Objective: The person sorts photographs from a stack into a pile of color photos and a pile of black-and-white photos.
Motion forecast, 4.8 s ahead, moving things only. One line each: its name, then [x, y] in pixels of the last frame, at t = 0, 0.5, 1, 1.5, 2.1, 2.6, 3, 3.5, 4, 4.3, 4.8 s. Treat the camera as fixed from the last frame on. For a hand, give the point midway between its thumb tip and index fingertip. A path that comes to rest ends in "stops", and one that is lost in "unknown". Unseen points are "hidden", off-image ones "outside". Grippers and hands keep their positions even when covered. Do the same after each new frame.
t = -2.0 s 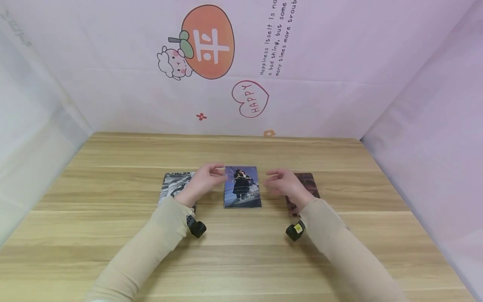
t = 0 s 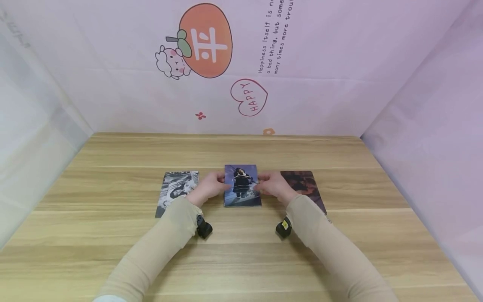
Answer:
blue color photo of dark-clothed figures: [241, 185] [242, 185] [243, 184] [246, 182] [258, 184] [271, 182] [284, 184] [296, 186] [301, 189] stops
left hand: [234, 182] [234, 180] [233, 179] [235, 177] [246, 180] [260, 179] [273, 179] [285, 183] [290, 187] [291, 188] [291, 191]
right hand: [260, 182] [259, 181] [261, 180] [266, 177] [278, 178] [291, 178] [303, 178] [315, 182] [319, 185] stops

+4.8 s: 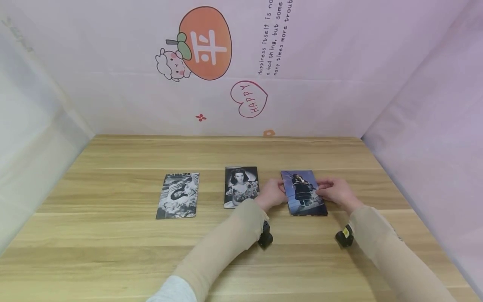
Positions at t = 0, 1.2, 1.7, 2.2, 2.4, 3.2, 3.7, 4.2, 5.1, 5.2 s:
left hand: [292, 193] [294, 189] [281, 181] [260, 173] [250, 175] [228, 174] [229, 177] [230, 186] [231, 182] [231, 181]
right hand: [321, 188] [321, 180] [313, 179] [296, 179] [289, 178] [270, 179] [266, 182] [262, 184] stops

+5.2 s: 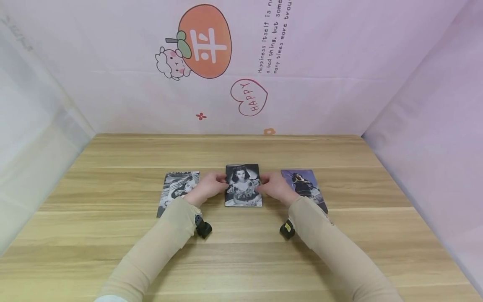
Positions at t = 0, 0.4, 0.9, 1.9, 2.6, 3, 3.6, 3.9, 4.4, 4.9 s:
black-and-white portrait of a woman in a gown: [243, 185] [243, 182] [238, 176] [213, 181] [187, 186] [181, 190] [179, 192] stops
left hand: [232, 180] [233, 177] [228, 171] [201, 177] [176, 182] [170, 187] stops
right hand: [261, 183] [264, 179] [259, 173] [234, 175] [208, 180] [202, 184] stops

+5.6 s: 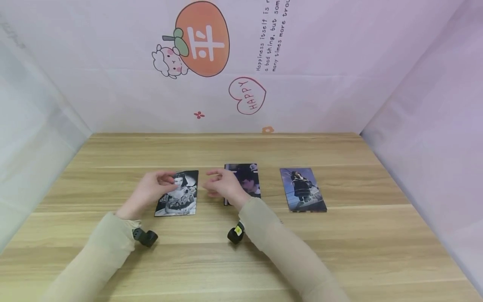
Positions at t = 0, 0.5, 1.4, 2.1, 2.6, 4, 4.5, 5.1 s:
purple color photo of a face in profile: [242, 184] [242, 184] [242, 184] [242, 184] [242, 184] [245, 186] [254, 184] [273, 185]
left hand: [181, 180] [202, 178] [228, 176] [231, 178] [232, 179] [230, 182] [242, 179] [260, 181]
right hand: [209, 179] [233, 179] [262, 174] [267, 177] [264, 177] [265, 177] [275, 176] [291, 177]

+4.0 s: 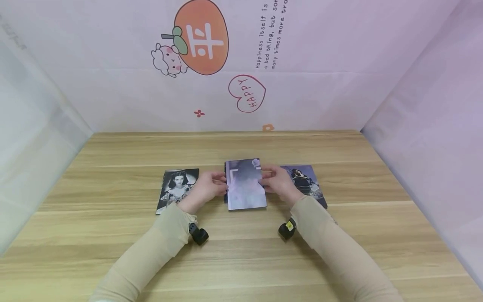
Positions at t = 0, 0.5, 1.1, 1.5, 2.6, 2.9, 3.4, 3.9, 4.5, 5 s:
purple color photo of a face in profile: [245, 184] [255, 181] [273, 183] [283, 183] [304, 185] stops
left hand: [231, 180] [243, 177] [261, 179] [269, 180] [292, 183] [291, 184] [290, 185] [291, 185] [292, 183] [289, 181]
right hand: [265, 175] [275, 174] [292, 175] [300, 174] [321, 178] [320, 179] [319, 179] [319, 179] [322, 177] [313, 178]

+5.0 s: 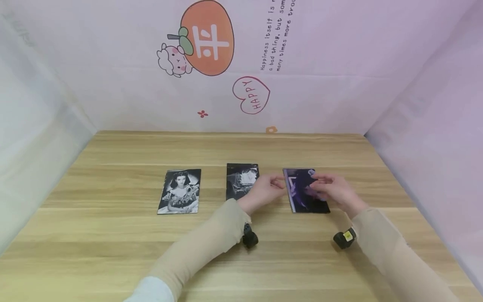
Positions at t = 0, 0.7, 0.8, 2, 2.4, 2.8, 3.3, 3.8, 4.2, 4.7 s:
dark black-and-white photo with a bright patch: [244, 183] [244, 183] [244, 183] [244, 183] [244, 184] [244, 183] [243, 183] [235, 185] [226, 186] [207, 187]
left hand: [291, 184] [252, 174] [249, 173] [233, 173] [234, 174] [235, 173] [231, 175] [224, 177] [215, 177] [196, 178]
right hand: [316, 181] [292, 177] [289, 177] [265, 175] [265, 176] [264, 175] [264, 173] [256, 176] [247, 178] [229, 180]

